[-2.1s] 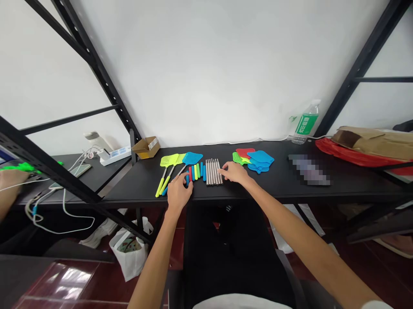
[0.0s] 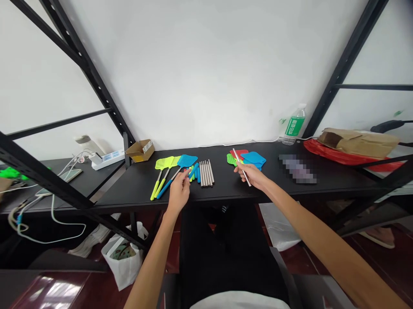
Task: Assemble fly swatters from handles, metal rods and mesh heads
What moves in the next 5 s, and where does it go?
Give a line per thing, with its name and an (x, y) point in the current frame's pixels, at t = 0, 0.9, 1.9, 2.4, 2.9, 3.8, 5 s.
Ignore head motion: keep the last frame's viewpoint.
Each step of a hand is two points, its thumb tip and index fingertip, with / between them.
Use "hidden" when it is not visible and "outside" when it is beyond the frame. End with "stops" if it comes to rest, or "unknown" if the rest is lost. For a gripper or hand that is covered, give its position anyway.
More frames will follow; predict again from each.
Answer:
blue plastic handle: (192, 172) (213, 185) (215, 185) (217, 186) (218, 184) (215, 182) (210, 181)
silver metal rod: (242, 167) (251, 172) (246, 176) (246, 176) (244, 173) (241, 173) (236, 176)
left hand: (189, 179)/(193, 170) (206, 186)/(211, 184) (208, 188)/(211, 185) (208, 187)/(212, 186) (211, 189)/(213, 186) (206, 183)/(208, 181) (201, 181)/(201, 178)
right hand: (236, 162)/(236, 172) (247, 172)/(247, 175) (247, 171)/(246, 175) (246, 173)/(246, 176) (246, 174)/(242, 171) (248, 170)/(245, 166) (244, 172)/(244, 174)

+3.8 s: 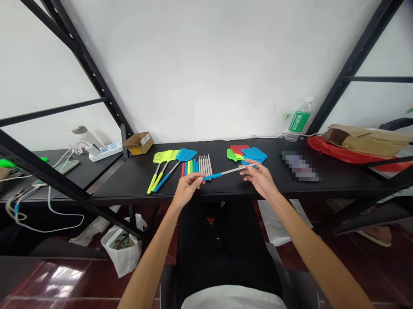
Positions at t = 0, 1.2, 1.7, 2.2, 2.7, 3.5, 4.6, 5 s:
silver metal rod: (240, 168) (235, 172) (233, 170) (235, 173) (235, 172) (234, 177) stops
left hand: (203, 178)/(206, 176) (198, 176)/(199, 172) (195, 173)/(198, 172) (199, 177)/(200, 173) (199, 175)/(202, 175) (202, 178)/(203, 174) (202, 178)/(203, 176) (206, 180)/(208, 178)
right hand: (248, 165)/(245, 161) (244, 167)/(244, 169) (242, 169)/(241, 169) (242, 168)/(242, 180) (240, 170)/(238, 169) (239, 171)/(239, 182) (236, 176)/(236, 180) (236, 177)/(236, 176)

